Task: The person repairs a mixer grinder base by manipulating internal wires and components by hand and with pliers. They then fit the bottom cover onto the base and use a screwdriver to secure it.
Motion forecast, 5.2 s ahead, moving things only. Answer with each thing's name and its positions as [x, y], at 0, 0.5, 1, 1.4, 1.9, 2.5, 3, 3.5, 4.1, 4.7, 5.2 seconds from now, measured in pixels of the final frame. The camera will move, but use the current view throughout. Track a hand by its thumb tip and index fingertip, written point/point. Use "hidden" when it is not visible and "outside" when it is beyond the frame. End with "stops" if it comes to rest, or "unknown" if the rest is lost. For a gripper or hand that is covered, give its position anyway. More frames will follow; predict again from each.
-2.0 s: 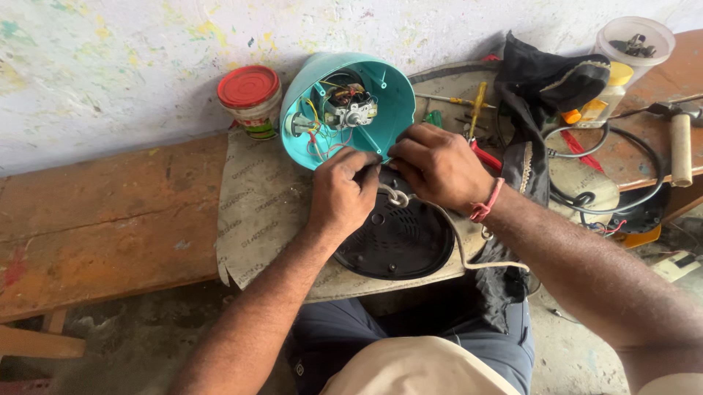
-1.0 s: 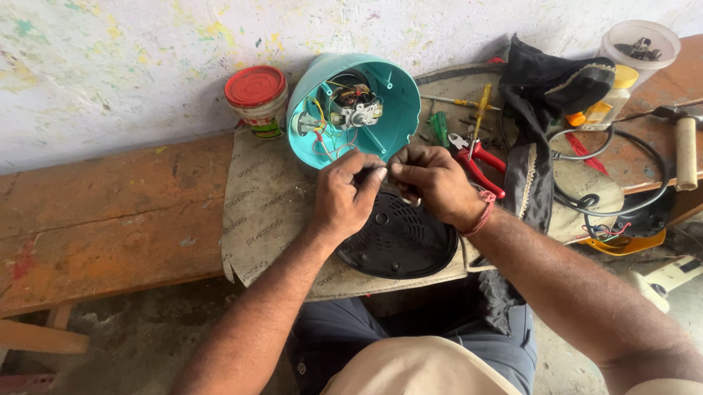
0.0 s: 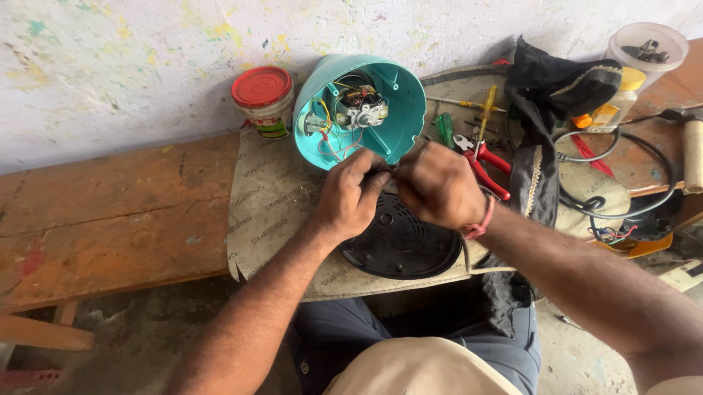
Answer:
knotted white power cord: [464, 244] [456, 229] [465, 242] [418, 200] [424, 214] [429, 203] [428, 203] [427, 211] [438, 201] [432, 200] [428, 198]
left hand: [386, 176]/[383, 171] [384, 177]/[381, 174] [388, 169]/[381, 147] [383, 178]/[386, 159] [385, 173]/[381, 165] [386, 177]/[385, 168] [386, 177]/[386, 166] [383, 172]/[378, 169] [387, 177]/[388, 171] [379, 167]/[377, 164] [383, 157]/[383, 151]
right hand: [402, 181]/[398, 175] [398, 177]/[398, 178] [397, 169]/[402, 162] [399, 168]/[400, 172] [401, 178]/[400, 169] [398, 166]/[399, 171] [397, 169]/[395, 169] [391, 179]/[395, 166] [403, 174]/[405, 174] [442, 125]/[443, 114] [451, 163]/[439, 156]

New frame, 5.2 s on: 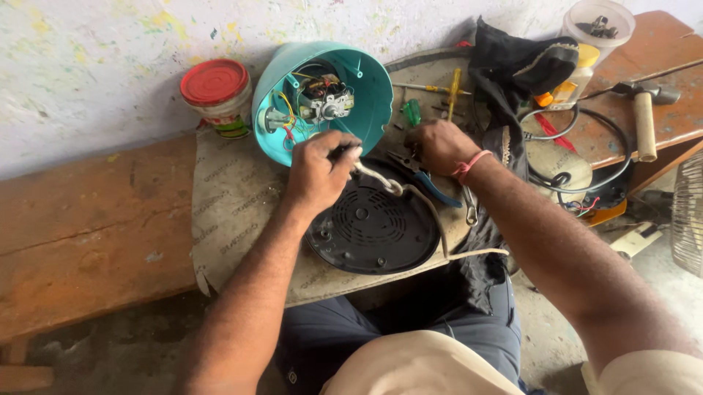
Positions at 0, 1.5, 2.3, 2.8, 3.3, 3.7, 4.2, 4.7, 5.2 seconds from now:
knotted white power cord: [409, 189] [361, 157] stops
left hand: [356, 149]/[356, 142] [348, 137]/[352, 127] stops
right hand: [424, 148]/[411, 142] [356, 133]/[358, 125] [361, 130]/[361, 128] [360, 133]/[362, 130] [360, 132]/[362, 130] [360, 133]/[361, 131] [357, 136]/[359, 130] stops

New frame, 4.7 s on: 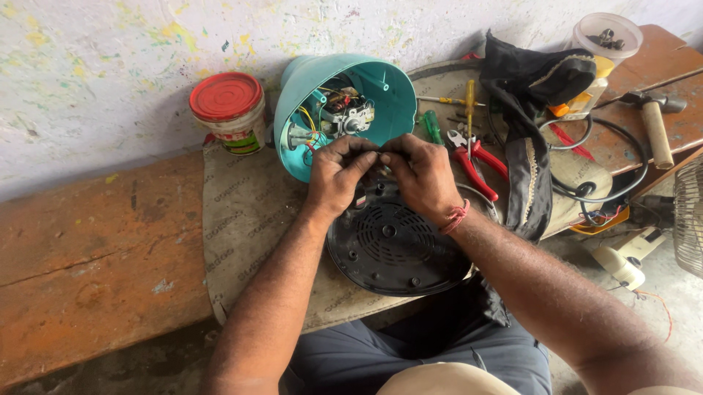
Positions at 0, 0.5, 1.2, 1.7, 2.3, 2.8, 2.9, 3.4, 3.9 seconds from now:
knotted white power cord: [384, 171] [385, 172] [473, 190] [481, 195] [474, 189] stops
right hand: [386, 156]/[387, 151] [387, 157]/[387, 150] [390, 156]/[391, 155] [390, 155]/[393, 159] [383, 150]/[396, 162] [383, 156]/[391, 157] [384, 155]/[391, 160] [393, 160]/[396, 157] [382, 150]/[389, 162]

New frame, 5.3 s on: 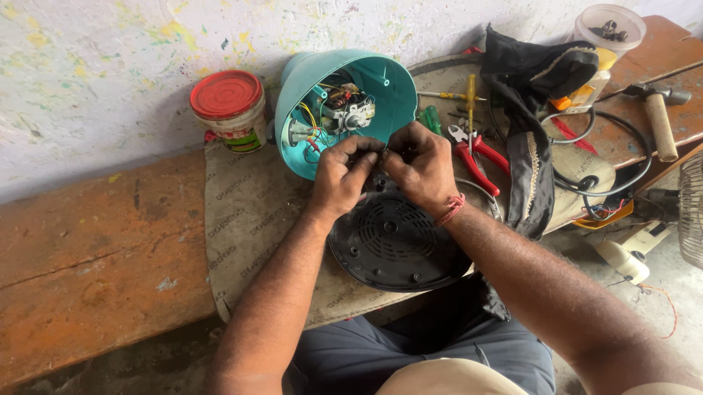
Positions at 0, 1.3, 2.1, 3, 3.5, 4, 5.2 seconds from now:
left hand: [374, 156]/[381, 149] [375, 155]/[376, 148] [378, 155]/[379, 150] [376, 156]/[377, 151] [369, 153]/[370, 149] [372, 150]/[370, 147] [369, 138]/[367, 121]
right hand: [389, 156]/[393, 150] [384, 159]/[386, 154] [386, 149]/[390, 146] [387, 152]/[392, 151] [377, 169]/[387, 147] [378, 162]/[380, 154] [385, 133]/[389, 127]

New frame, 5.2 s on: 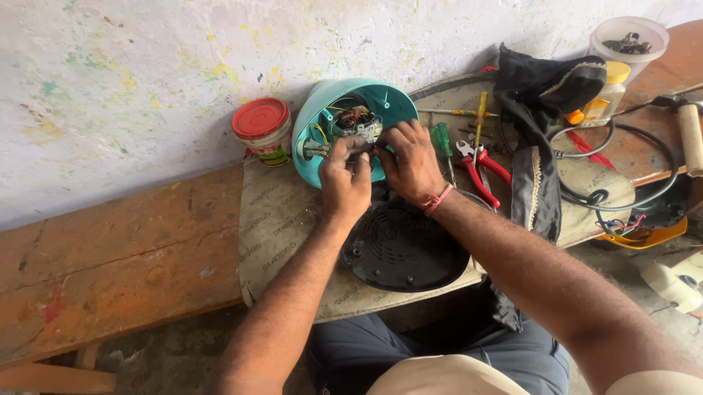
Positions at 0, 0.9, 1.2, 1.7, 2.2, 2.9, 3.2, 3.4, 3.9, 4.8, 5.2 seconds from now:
knotted white power cord: [472, 197] [472, 249] [472, 252] [476, 255] [470, 257] [462, 258] [468, 265] stops
left hand: [366, 154]/[363, 139] [358, 161]/[339, 117] [360, 164]/[339, 121] [361, 163]/[338, 118] [321, 128]/[303, 98] [336, 151]/[316, 112] [335, 154]/[317, 117] [337, 154]/[319, 118] [337, 155]/[322, 127] stops
right hand: [379, 150]/[382, 144] [376, 150]/[384, 142] [378, 149]/[384, 145] [380, 148]/[381, 141] [372, 138]/[370, 131] [364, 133]/[364, 126] [364, 133]/[364, 128] [368, 133]/[366, 128] [367, 131]/[367, 131] [367, 133]/[358, 126] [371, 134]/[366, 130]

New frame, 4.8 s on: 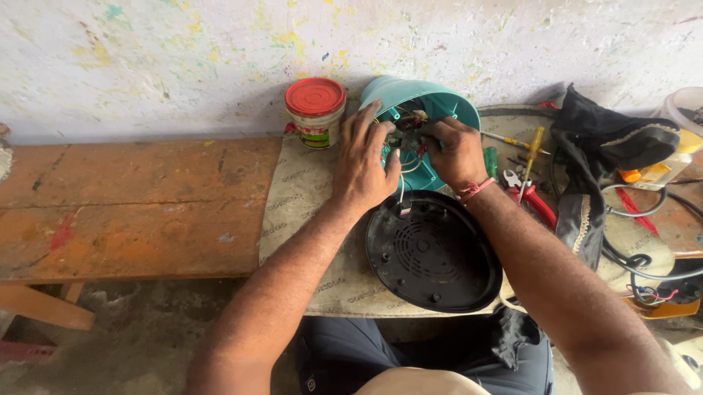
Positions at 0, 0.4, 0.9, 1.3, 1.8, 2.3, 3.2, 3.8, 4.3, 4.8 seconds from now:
knotted white power cord: [505, 298] [506, 299] [500, 276] [501, 287] [503, 295] [503, 290] [487, 220] [491, 231] [497, 249] [500, 297]
left hand: [393, 155]/[389, 126] [396, 159]/[390, 126] [414, 166]/[398, 104] [401, 144]/[401, 125] [397, 150]/[394, 150] [396, 151]/[392, 149] [398, 153]/[391, 153] [399, 153]/[391, 152] [397, 153]/[390, 149] [420, 151]/[415, 138]
right hand: [427, 139]/[421, 130] [434, 142]/[430, 137] [431, 135]/[430, 132] [421, 139]/[423, 138] [420, 138]/[422, 133] [421, 137]/[424, 136] [414, 148]/[421, 142] [413, 143]/[426, 133] [413, 141]/[422, 134] [423, 145]/[436, 133]

